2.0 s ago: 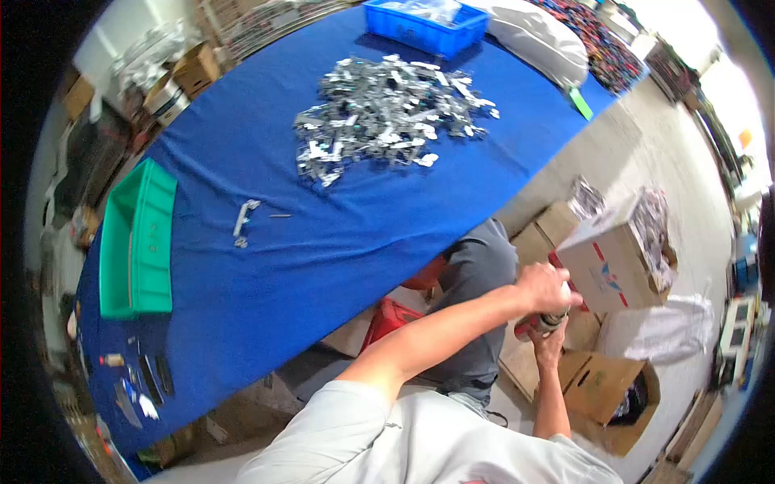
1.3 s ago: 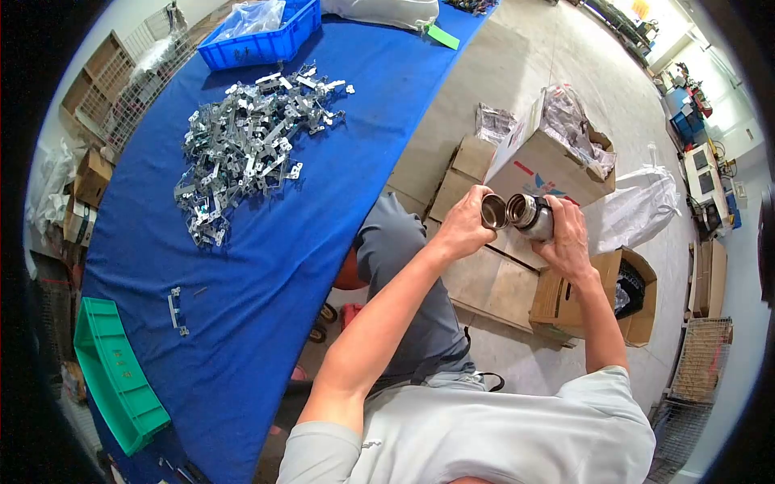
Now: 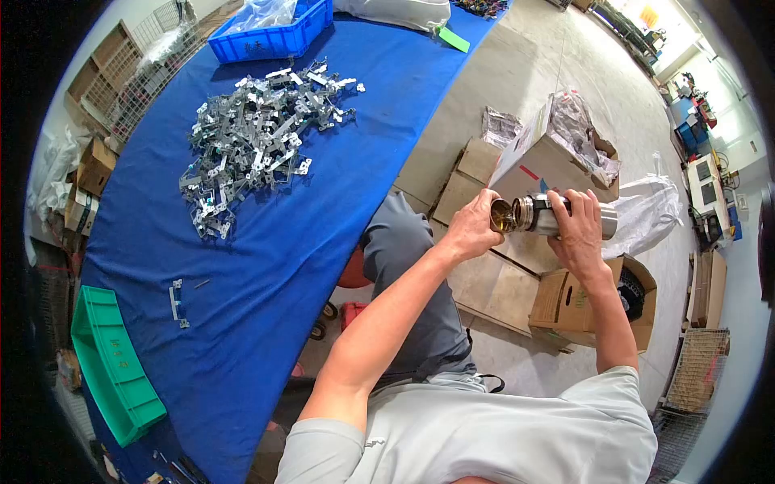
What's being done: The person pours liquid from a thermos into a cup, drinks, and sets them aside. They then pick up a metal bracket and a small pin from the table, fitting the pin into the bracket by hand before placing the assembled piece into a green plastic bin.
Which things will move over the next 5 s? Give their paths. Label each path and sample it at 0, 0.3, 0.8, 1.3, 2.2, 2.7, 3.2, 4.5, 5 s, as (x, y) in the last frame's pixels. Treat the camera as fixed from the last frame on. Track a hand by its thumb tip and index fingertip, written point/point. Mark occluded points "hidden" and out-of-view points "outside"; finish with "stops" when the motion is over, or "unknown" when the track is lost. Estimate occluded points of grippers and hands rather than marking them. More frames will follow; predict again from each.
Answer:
steel thermos: (563, 217) (564, 215) (563, 215) (540, 192) (423, 27) (425, 31) (414, 37) stops
steel thermos cup: (500, 217) (501, 216) (501, 215) (498, 193) (391, 93) stops
left hand: (498, 237)/(495, 200) (498, 237)/(495, 200) (498, 236)/(494, 199) (502, 215)/(490, 178) (398, 106)/(375, 86) (398, 120)/(366, 91) (261, 237)/(257, 247) (260, 283)/(251, 283) (255, 280)/(252, 278)
right hand: (556, 237)/(552, 193) (556, 236)/(552, 192) (556, 235)/(552, 192) (546, 217)/(554, 170) (411, 27)/(440, 15) (416, 33)/(432, 26) (392, 148)/(389, 144) (341, 342)/(339, 321) (332, 302)/(320, 275)

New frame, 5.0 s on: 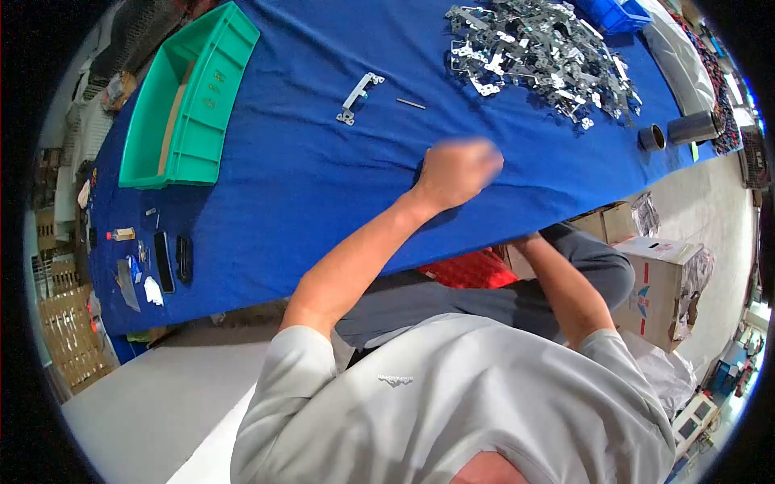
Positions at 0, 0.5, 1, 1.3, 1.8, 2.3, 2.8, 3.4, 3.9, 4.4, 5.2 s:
metal bracket: (357, 94) (357, 94) (357, 94) (360, 89) (361, 87) (360, 84) (370, 121) (390, 149) (395, 149) (395, 138) (413, 146)
small metal pin: (411, 103) (411, 103) (411, 103) (411, 103) (411, 94) (415, 88) (422, 91) (419, 122) (420, 126) (422, 126) (426, 128)
left hand: (499, 161)/(490, 154) (497, 164)/(488, 155) (493, 157)/(488, 150) (368, 84)/(364, 71) (365, 84)/(360, 72) (369, 82)/(370, 68) (376, 100)/(377, 89) (407, 129)/(408, 119) (414, 136)/(413, 121) (411, 135)/(403, 118) (424, 143)/(424, 130)
right hand: (477, 222)/(484, 192) (440, 272)/(448, 250) (475, 308)/(469, 301) (433, 103)/(436, 95) (425, 94)/(430, 93) (433, 91)/(432, 83) (438, 95)/(436, 94) (440, 124)/(443, 126) (439, 125)/(444, 126) (439, 130)/(439, 128) (438, 128)/(431, 129)

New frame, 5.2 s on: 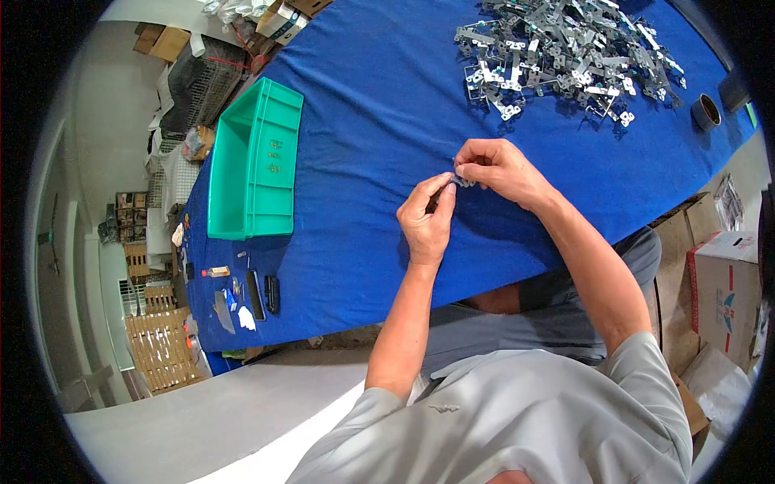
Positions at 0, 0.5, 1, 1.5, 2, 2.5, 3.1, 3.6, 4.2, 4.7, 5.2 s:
metal bracket: (453, 184) (432, 188) (434, 186) (446, 178) (462, 181) (431, 180) (448, 178) (463, 178) (432, 185) (442, 175) (457, 176)
left hand: (450, 185)/(446, 173) (424, 179)/(426, 166) (426, 179)/(426, 165) (438, 180)/(435, 164) (448, 181)/(448, 168) (420, 175)/(424, 165) (440, 180)/(437, 168) (451, 182)/(448, 170) (420, 176)/(423, 167) (433, 179)/(432, 166) (447, 179)/(443, 167)
right hand: (458, 169)/(456, 169) (456, 176)/(454, 179) (457, 173)/(455, 177) (464, 166)/(458, 162) (463, 146)/(461, 150) (457, 173)/(457, 175) (466, 166)/(459, 160) (462, 159)/(459, 156) (458, 169)/(456, 172) (464, 168)/(461, 164) (464, 167)/(460, 165)

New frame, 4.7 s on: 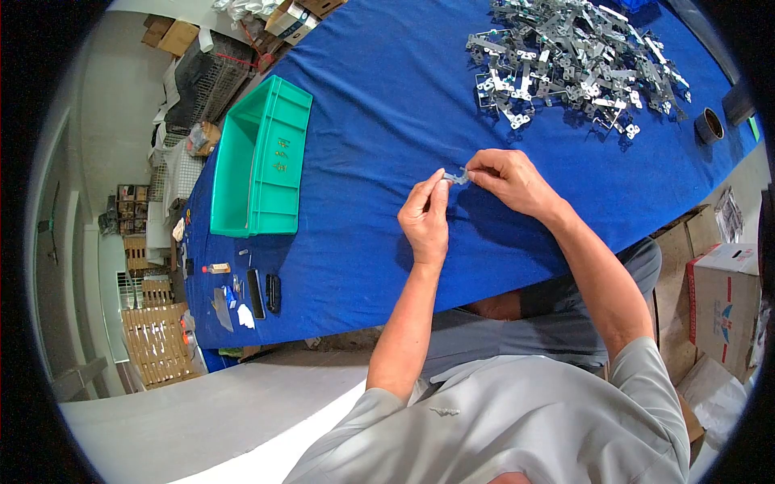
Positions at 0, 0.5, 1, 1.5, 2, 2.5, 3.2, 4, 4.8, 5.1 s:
metal bracket: (451, 180) (466, 182) (438, 188) (448, 179) (463, 181) (438, 188) (455, 179) (471, 183) (445, 180) (434, 164)
small metal pin: (465, 169) (463, 169) (461, 167) (464, 168) (463, 170) (460, 170) (465, 168) (463, 164) (462, 169) (448, 152)
left hand: (441, 184)/(441, 171) (456, 184)/(452, 172) (425, 180)/(432, 173) (439, 182)/(440, 172) (455, 185)/(452, 172) (423, 179)/(431, 171) (444, 182)/(441, 169) (457, 183)/(456, 174) (434, 179)/(440, 170) (424, 167)/(426, 155)
right hand: (473, 174)/(470, 170) (473, 174)/(469, 171) (469, 170)/(469, 174) (472, 173)/(473, 172) (473, 172)/(469, 171) (468, 175)/(466, 176) (472, 171)/(473, 171) (469, 165)/(469, 163) (468, 174)/(470, 174) (454, 158)/(458, 157)

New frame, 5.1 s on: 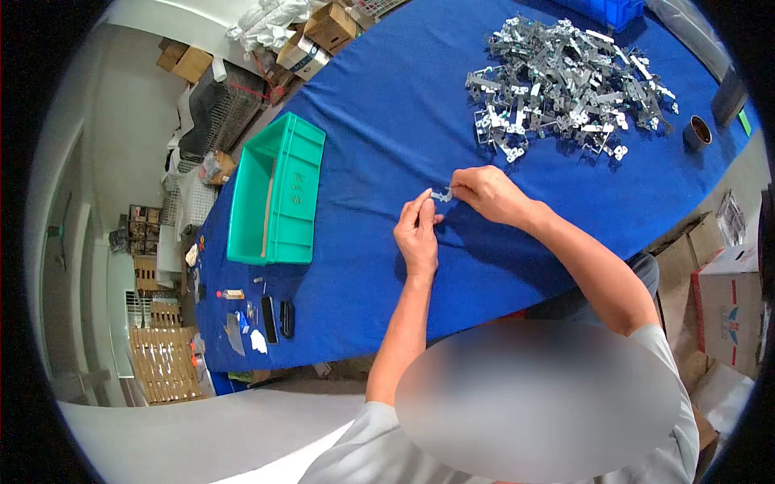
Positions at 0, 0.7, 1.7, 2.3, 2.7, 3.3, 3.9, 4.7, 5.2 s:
metal bracket: (438, 198) (448, 202) (443, 200) (456, 202) (435, 207) (437, 202) (457, 203) (438, 203) (454, 202)
left hand: (429, 201)/(430, 190) (441, 205)/(439, 195) (435, 203)/(433, 193) (445, 205)/(444, 194) (422, 202)/(431, 202) (430, 204)/(431, 195) (447, 206)/(446, 196) (432, 204)/(433, 196) (445, 205)/(444, 195)

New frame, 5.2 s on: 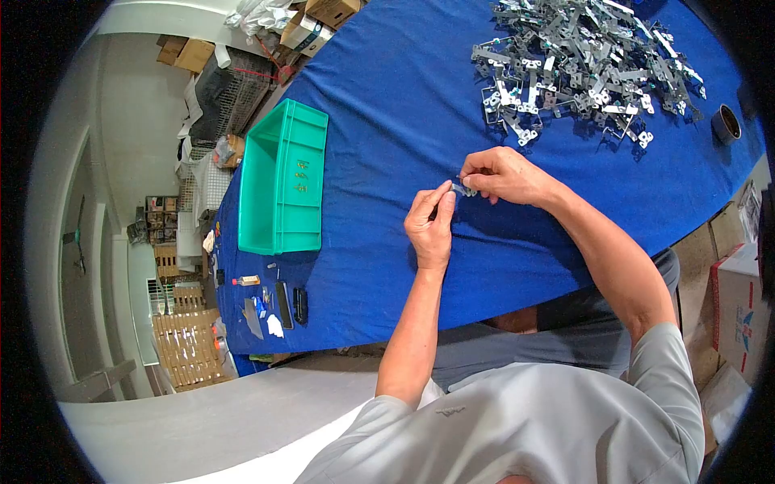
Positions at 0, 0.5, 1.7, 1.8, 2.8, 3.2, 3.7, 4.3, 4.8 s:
metal bracket: (460, 190) (438, 196) (465, 191) (465, 191) (454, 188) (466, 190) (440, 196) (450, 189) (466, 191)
small metal pin: (461, 179) (456, 181) (459, 172) (460, 160) (462, 179) (459, 174) (457, 180) (461, 178) (460, 170)
left hand: (450, 194)/(449, 182) (425, 190)/(431, 184) (453, 194)/(452, 183) (450, 193)/(450, 183) (445, 194)/(443, 183) (453, 192)/(456, 181) (428, 190)/(436, 183) (440, 192)/(440, 182) (453, 194)/(454, 184)
right hand: (468, 183)/(466, 184) (464, 187)/(467, 186) (465, 174)/(468, 174) (464, 166)/(467, 167) (469, 178)/(465, 176) (469, 176)/(469, 176) (467, 187)/(467, 186) (470, 182)/(469, 176) (465, 173)/(470, 176)

